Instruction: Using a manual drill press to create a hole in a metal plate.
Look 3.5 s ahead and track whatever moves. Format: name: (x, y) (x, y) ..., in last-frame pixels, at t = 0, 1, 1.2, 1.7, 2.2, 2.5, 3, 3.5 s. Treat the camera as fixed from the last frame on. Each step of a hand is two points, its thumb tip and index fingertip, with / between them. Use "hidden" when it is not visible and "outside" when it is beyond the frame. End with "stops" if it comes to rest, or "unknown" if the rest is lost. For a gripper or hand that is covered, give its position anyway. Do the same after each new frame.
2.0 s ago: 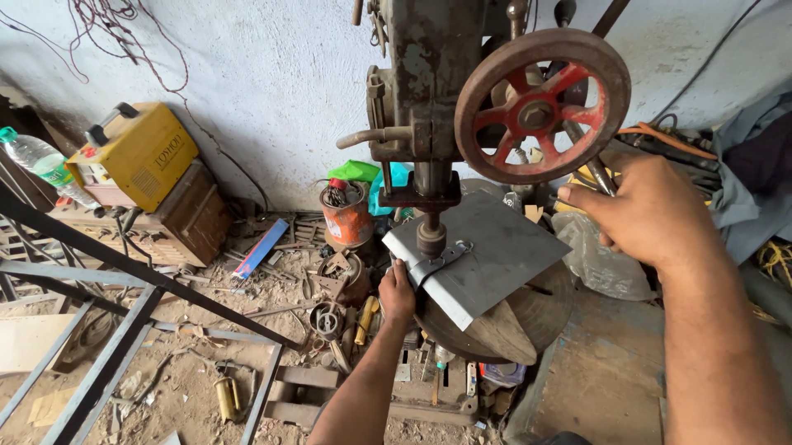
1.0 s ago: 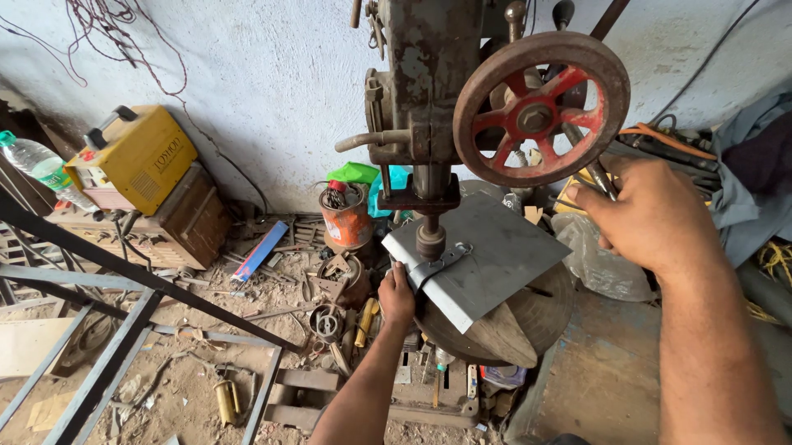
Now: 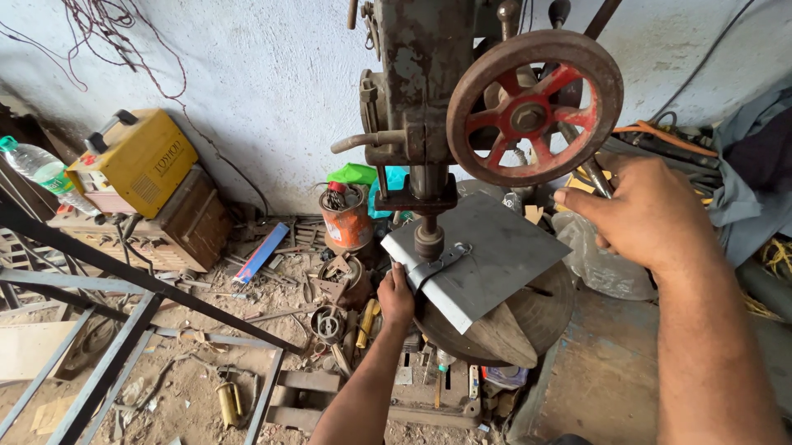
right hand: (558, 199)/(586, 206) (578, 191)/(576, 191) (580, 191)/(575, 179) (587, 188)/(589, 200) (584, 184)/(593, 224) (585, 186)/(588, 222) stops

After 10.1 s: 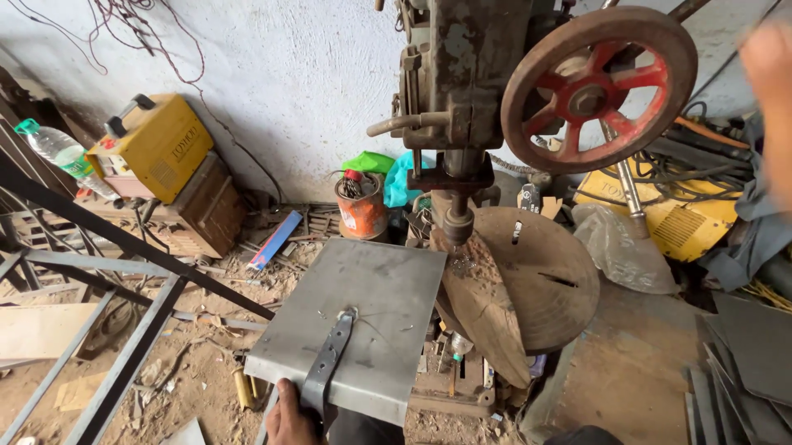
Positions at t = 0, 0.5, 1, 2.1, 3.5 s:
gray metal plate with strap: (353, 324) (315, 316) (396, 325) (323, 377) (319, 388)
left hand: (284, 384)/(308, 385) (264, 338)/(279, 369) (387, 281)/(370, 306) (219, 366)/(237, 401) (209, 403)/(223, 435)

